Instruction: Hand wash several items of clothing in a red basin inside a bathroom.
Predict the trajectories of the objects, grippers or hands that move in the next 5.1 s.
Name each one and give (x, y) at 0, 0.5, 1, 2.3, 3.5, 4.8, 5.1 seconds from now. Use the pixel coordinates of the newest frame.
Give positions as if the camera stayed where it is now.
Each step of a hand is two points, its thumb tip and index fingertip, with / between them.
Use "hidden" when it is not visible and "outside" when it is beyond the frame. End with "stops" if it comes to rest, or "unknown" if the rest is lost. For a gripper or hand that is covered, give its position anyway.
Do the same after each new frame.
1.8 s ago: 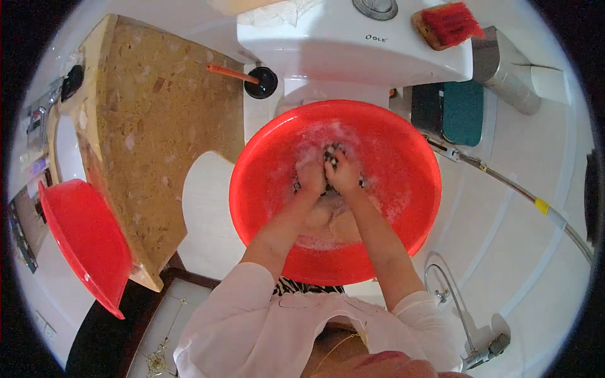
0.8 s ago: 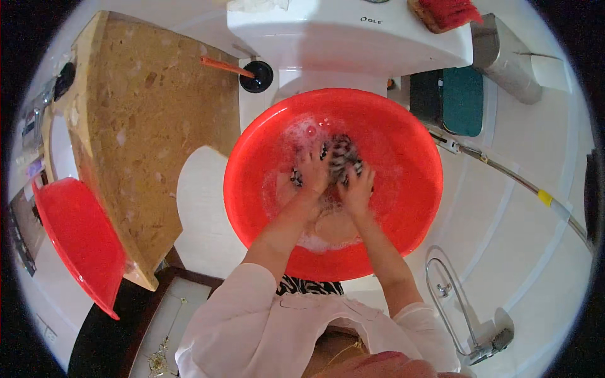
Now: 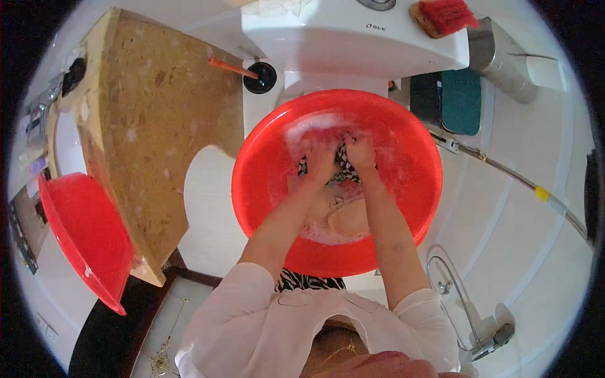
black and white checkered garment: (344, 164) (351, 159) (335, 158) (336, 174) (350, 179) (344, 161) (346, 164)
left hand: (334, 162)/(332, 142) (325, 182)/(324, 164) (327, 161)/(324, 152) (325, 167)/(325, 154) (321, 184)/(319, 172) (339, 163)/(340, 139) (346, 150)/(340, 127)
right hand: (347, 135)/(351, 137) (370, 164)/(385, 149) (328, 181)/(333, 176) (335, 190)/(340, 178) (397, 197)/(404, 188) (362, 165)/(363, 147) (358, 152)/(363, 136)

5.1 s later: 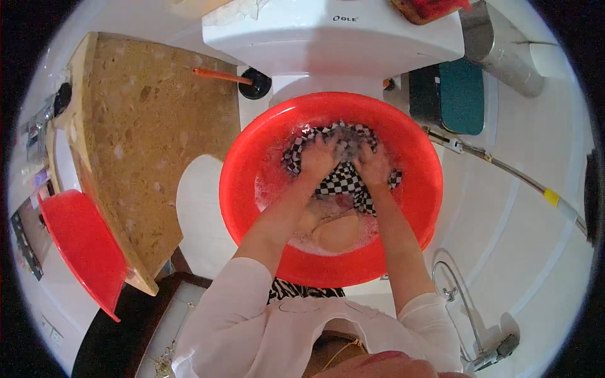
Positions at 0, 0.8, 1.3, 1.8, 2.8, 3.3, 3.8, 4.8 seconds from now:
black and white checkered garment: (344, 168) (364, 243) (341, 157) (348, 156) outside (307, 237) (330, 300) (352, 295)
left hand: (343, 154)/(337, 129) (271, 224)/(256, 172) (336, 167)/(342, 144) (326, 163)/(335, 145) unknown
right hand: (356, 155)/(362, 138) (464, 271)/(482, 249) (352, 168)/(359, 146) (363, 164)/(368, 143) (378, 308)/(392, 259) (384, 251)/(396, 224) (316, 353)/(322, 345) (360, 232)/(374, 228)

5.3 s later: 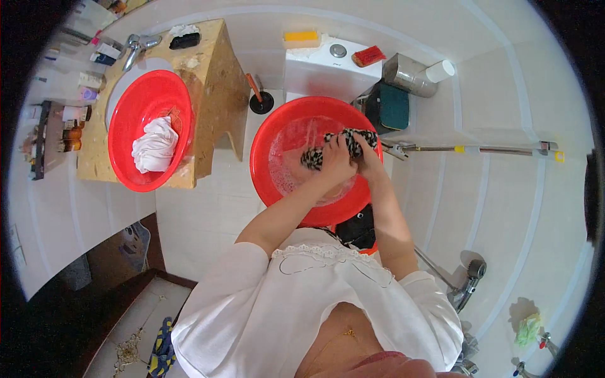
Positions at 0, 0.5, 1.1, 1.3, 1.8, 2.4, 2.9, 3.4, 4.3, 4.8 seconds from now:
black and white checkered garment: (348, 145) (343, 161) (375, 152) (373, 149) (359, 155) (375, 138) (395, 157) (383, 138) (349, 136) (370, 130)
left hand: (348, 157)/(343, 140) (341, 127)/(352, 140) (362, 149)/(369, 126) (352, 142)/(359, 122) (344, 126)/(347, 132) (373, 131)/(350, 102) (391, 179)/(404, 176) (394, 189)/(397, 186) (370, 173)/(383, 164) (346, 136)/(348, 129)
right hand: (354, 135)/(349, 135) (350, 196)/(351, 174) (395, 151)/(385, 140) (394, 153)/(380, 141) (362, 179)/(370, 163) (407, 149)/(397, 139) (386, 129)/(376, 129) (370, 121)/(369, 124) (341, 124)/(341, 115) (381, 115)/(377, 117)

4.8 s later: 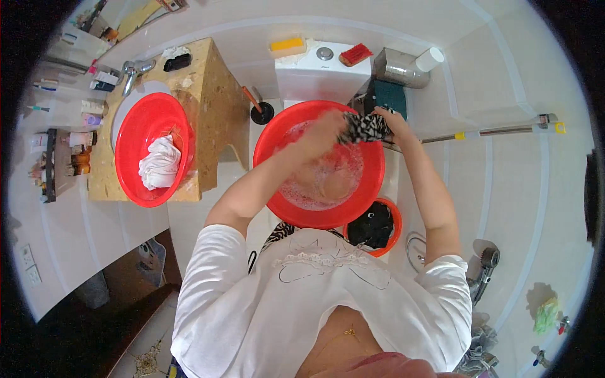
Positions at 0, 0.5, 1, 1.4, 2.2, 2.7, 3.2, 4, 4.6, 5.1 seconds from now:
black and white checkered garment: (365, 128) (344, 116) (135, 119) (142, 163) stops
beige bra: (324, 182) (324, 182) (324, 182) (324, 182) (317, 176) (317, 164) (316, 170) (319, 167) (319, 171) (324, 175)
left hand: (340, 136)/(342, 129) (337, 109)/(340, 110) (144, 139)/(121, 126) (169, 126)/(159, 119) (302, 177)/(300, 164) (312, 149)/(320, 152) (311, 157)/(317, 156) (320, 158)/(315, 151) (313, 162)/(308, 158) (304, 177)/(301, 171)
right hand: (373, 111)/(370, 114) (365, 132)/(364, 118) (386, 164)/(384, 152) (370, 168)/(368, 161) (324, 182)/(330, 167) (312, 163)/(322, 153) (316, 156)/(315, 155) (335, 155)/(342, 149) (337, 160)/(336, 163) (345, 158)/(349, 154)

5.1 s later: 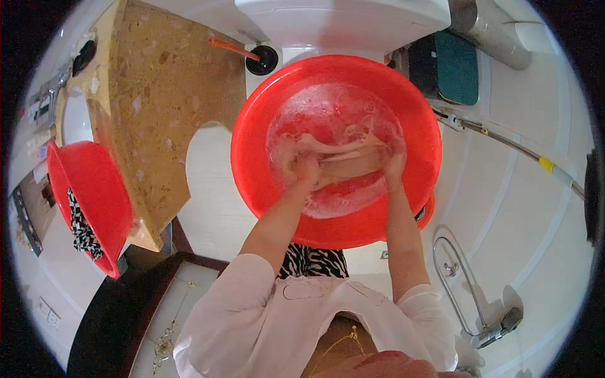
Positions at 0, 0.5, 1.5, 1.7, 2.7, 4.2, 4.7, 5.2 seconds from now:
beige bra: (346, 161) (348, 164) (345, 156) (343, 149) (340, 144) (340, 147) (340, 136) (333, 142)
left hand: (318, 162)/(313, 152) (339, 154)/(339, 146) (326, 182)/(321, 166) (315, 166)/(313, 159) (314, 146)/(315, 141) (304, 157)/(307, 146) (318, 147)/(317, 136) (332, 139)/(325, 123)
right hand: (380, 144)/(385, 137) (367, 155)/(379, 149) (367, 172)/(368, 157) (368, 166)/(370, 153) (370, 161)/(363, 145) (398, 166)/(391, 153) (361, 146)/(366, 132) (353, 136)/(363, 122)

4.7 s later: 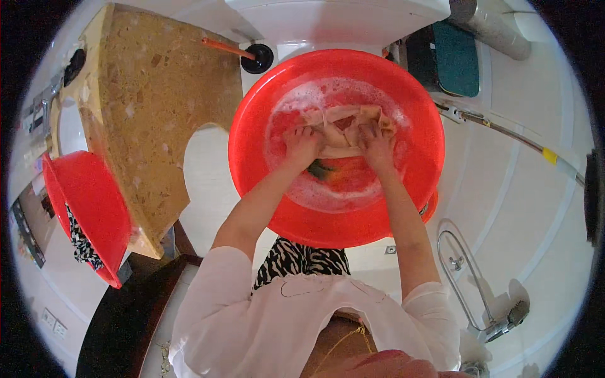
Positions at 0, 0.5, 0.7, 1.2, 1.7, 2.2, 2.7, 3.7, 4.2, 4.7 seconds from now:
beige bra: (340, 131) (333, 137) (341, 129) (340, 150) (338, 123) (341, 127) (352, 149) (372, 213) (370, 294) (378, 291)
left hand: (317, 144)/(316, 133) (331, 135)/(324, 119) (334, 120)/(344, 121) (327, 120)/(320, 121) (341, 131)/(339, 112) (325, 121)/(315, 103) (341, 144)/(341, 140) (367, 174)/(362, 128) (404, 226)/(404, 214) (409, 233)/(410, 215)
right hand: (363, 141)/(367, 126) (353, 131)/(363, 116) (336, 139)/(348, 126) (361, 128)/(366, 129) (350, 123)/(359, 105) (360, 123)/(382, 108) (364, 156)/(371, 145) (405, 172)/(404, 140) (423, 240)/(412, 224) (431, 233)/(405, 224)

